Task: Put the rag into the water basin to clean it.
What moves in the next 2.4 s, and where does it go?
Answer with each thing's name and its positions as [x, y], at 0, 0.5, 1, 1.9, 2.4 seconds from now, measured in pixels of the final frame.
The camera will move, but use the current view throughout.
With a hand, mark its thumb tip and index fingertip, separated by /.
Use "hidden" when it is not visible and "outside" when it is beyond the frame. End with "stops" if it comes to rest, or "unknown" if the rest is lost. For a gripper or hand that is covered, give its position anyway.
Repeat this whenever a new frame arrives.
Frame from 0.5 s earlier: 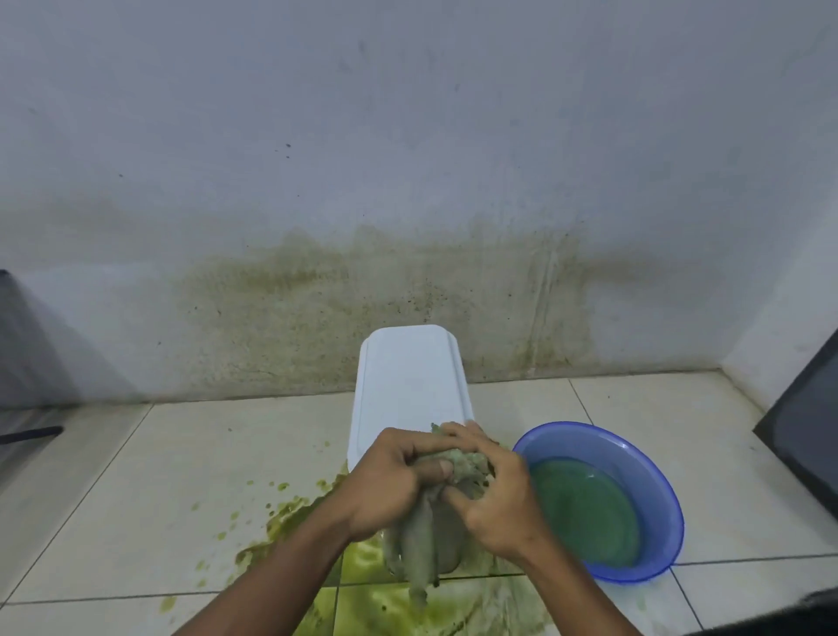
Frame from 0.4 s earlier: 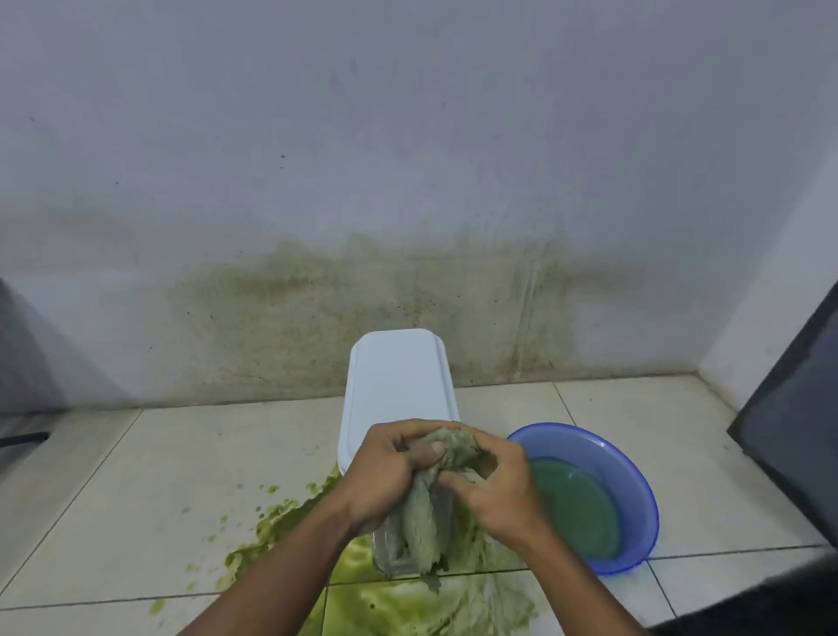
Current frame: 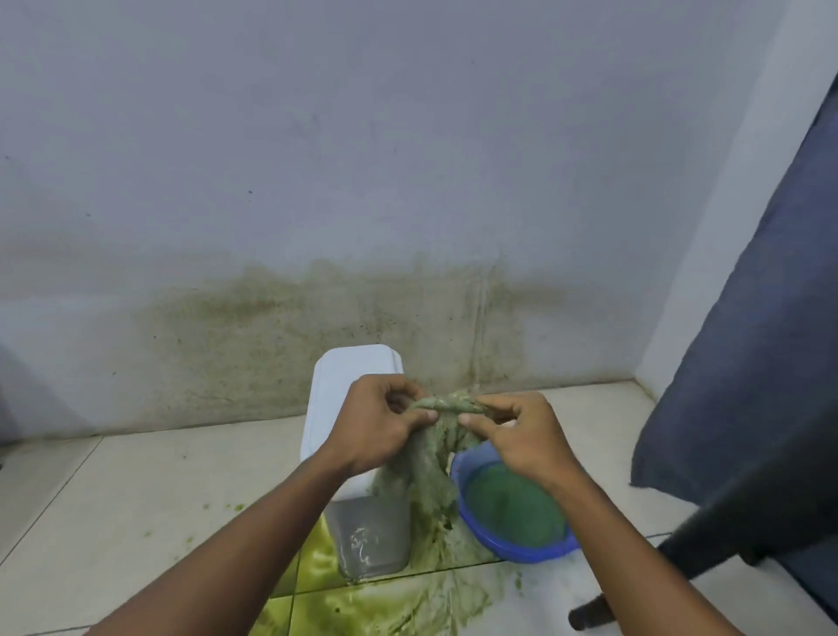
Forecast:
green-stained rag: [435, 452] [484, 457] [514, 474] [510, 560] [510, 558]
left hand: [434, 414]/[427, 411] [485, 403]/[479, 392] [515, 447]/[502, 440] [469, 519]/[487, 526] [493, 554]/[503, 546]
right hand: [459, 417]/[459, 405] [501, 431]/[508, 413] [526, 417]/[516, 384] [556, 537]/[548, 528] [530, 561]/[526, 549]

